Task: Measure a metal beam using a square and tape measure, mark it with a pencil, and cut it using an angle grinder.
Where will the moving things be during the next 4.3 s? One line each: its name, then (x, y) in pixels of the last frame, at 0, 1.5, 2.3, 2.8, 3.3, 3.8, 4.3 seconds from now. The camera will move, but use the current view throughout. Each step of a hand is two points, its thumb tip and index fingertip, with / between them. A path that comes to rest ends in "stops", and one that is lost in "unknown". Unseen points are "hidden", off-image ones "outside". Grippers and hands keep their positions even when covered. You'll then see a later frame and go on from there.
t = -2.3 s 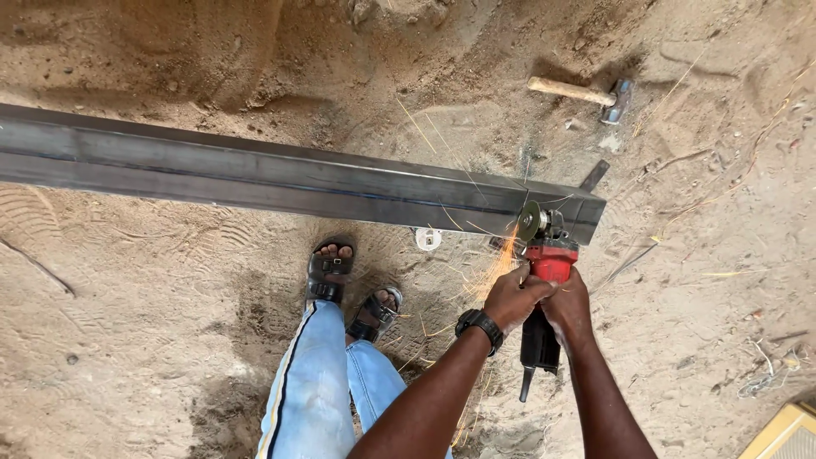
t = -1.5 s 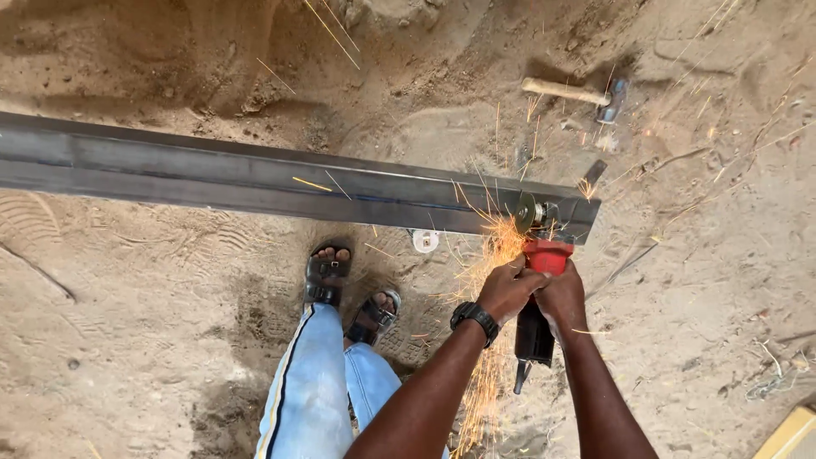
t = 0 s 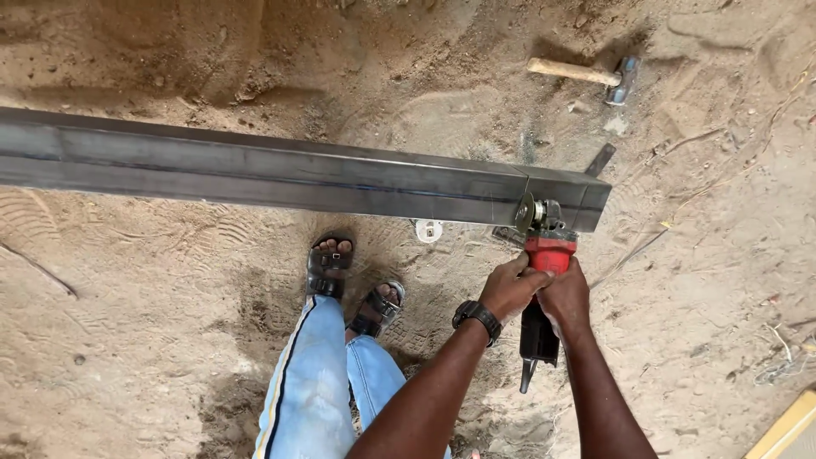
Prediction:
red and black angle grinder: (548, 266) (545, 255) (720, 418) (695, 329) (654, 300) (613, 237) (607, 229)
square steel beam: (305, 175) (305, 175) (305, 175) (305, 175) (305, 175) (375, 209) (355, 205)
left hand: (548, 275)/(540, 270) (544, 261)/(538, 253) outside/(669, 450) (550, 379)/(542, 351) (433, 289)/(412, 261) (414, 271)/(400, 269) (373, 258)/(360, 245)
right hand: (528, 268)/(550, 263) (525, 256)/(551, 245) (648, 362)/(640, 352) (643, 330)/(658, 327) (637, 308)/(646, 306) (600, 249)/(601, 240) (582, 254)/(586, 253)

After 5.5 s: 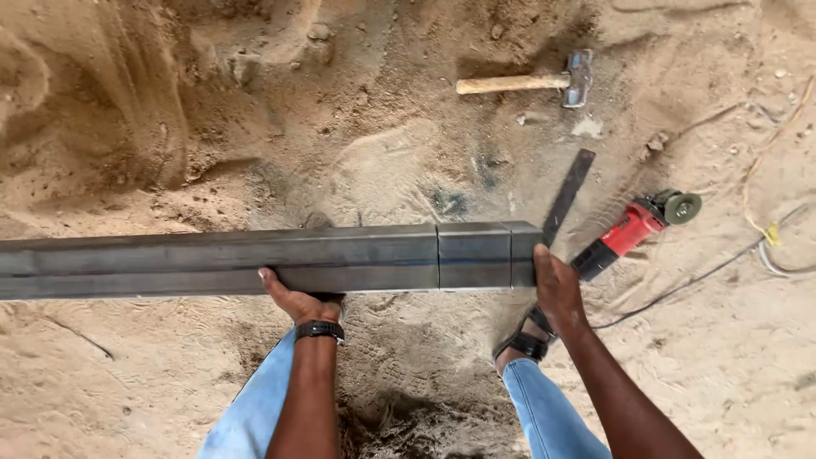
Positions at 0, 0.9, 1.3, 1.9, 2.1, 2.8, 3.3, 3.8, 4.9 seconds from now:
square steel beam: (270, 263) (266, 296) (263, 301) (280, 266) (298, 260) (206, 283) stops
metal try square: (558, 213) (558, 213) (558, 213) (558, 213) (558, 213) (558, 213) (568, 203) (608, 256) (417, 238)
left hand: (260, 272)/(283, 254) (287, 248)/(303, 250) (285, 261)/(324, 245) (295, 233)/(327, 237) (283, 225)/(307, 232) (351, 239)/(324, 238) (514, 246)/(532, 233) (535, 307)/(538, 293) (375, 322)/(374, 304)
right hand: (542, 249)/(541, 275) (555, 247)/(533, 251) (544, 277)/(529, 275) (515, 284)/(522, 276) (496, 261)/(508, 247) (541, 278)/(546, 270) (575, 306)/(574, 294) (664, 380)/(662, 373) (539, 329)/(540, 312)

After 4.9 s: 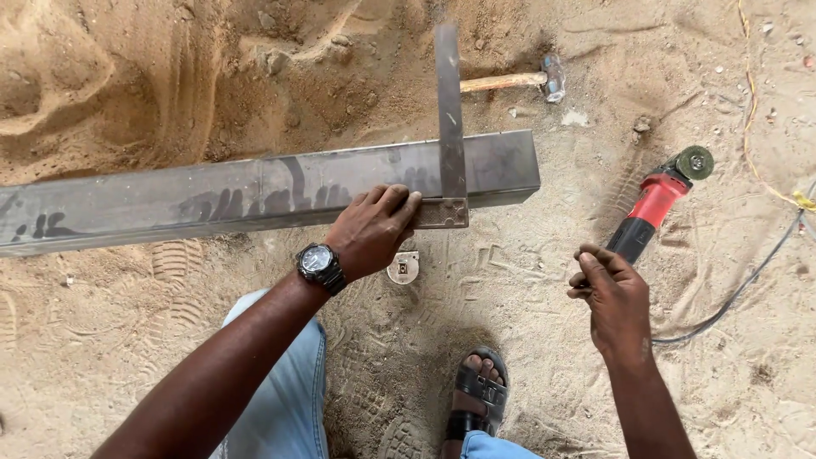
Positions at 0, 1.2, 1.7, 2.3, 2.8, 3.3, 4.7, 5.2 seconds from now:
metal try square: (451, 153) (452, 141) (454, 141) (451, 138) (449, 135) (449, 136) (414, 130) (428, 127)
small white marking chalk: hidden hidden (479, 124) (465, 117) (493, 113) (474, 123) (509, 224) (507, 204)
left hand: (414, 228)/(416, 193) (417, 218)/(419, 184) (414, 218)/(419, 181) (414, 214)/(415, 181) (416, 215)/(416, 176) (416, 218)/(416, 178) (382, 206)/(383, 177) (393, 201)/(394, 172)
right hand: (586, 259)/(581, 249) (565, 237)/(560, 225) (490, 128)/(491, 120) (472, 118)/(474, 113) (498, 117)/(499, 108) (484, 126)/(485, 118) (516, 234)/(516, 227) (515, 213)/(513, 201)

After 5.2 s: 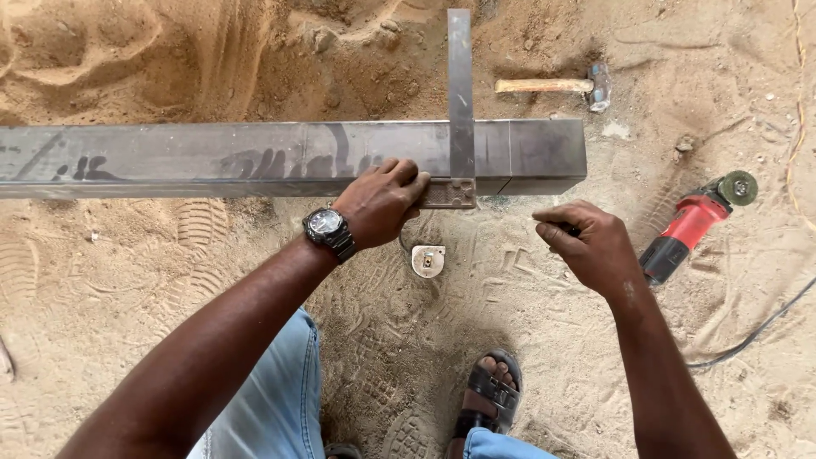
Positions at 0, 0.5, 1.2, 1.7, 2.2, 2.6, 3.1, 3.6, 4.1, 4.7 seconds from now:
metal try square: (462, 136) (461, 139) (457, 137) (468, 131) (531, 167) (510, 161) (513, 152) stops
small white marking chalk: (533, 219) (506, 158) (476, 126) (523, 258) (566, 171) (600, 101) (602, 87) (591, 90) (592, 92) (589, 97)
left hand: (420, 203)/(425, 175) (418, 210)/(426, 176) (420, 211)/(423, 181) (421, 203)/(426, 180) (438, 192)/(466, 176) (411, 186)/(443, 172) (491, 195)/(471, 178) (495, 204)/(475, 188) (491, 199)/(474, 187) (490, 199)/(474, 187)
right hand: (540, 229)/(538, 218) (513, 158)/(512, 157) (482, 129)/(482, 124) (533, 261)/(531, 257) (590, 230)/(583, 226) (569, 112)/(600, 88) (572, 104)/(599, 89) (563, 101)/(586, 80) stops

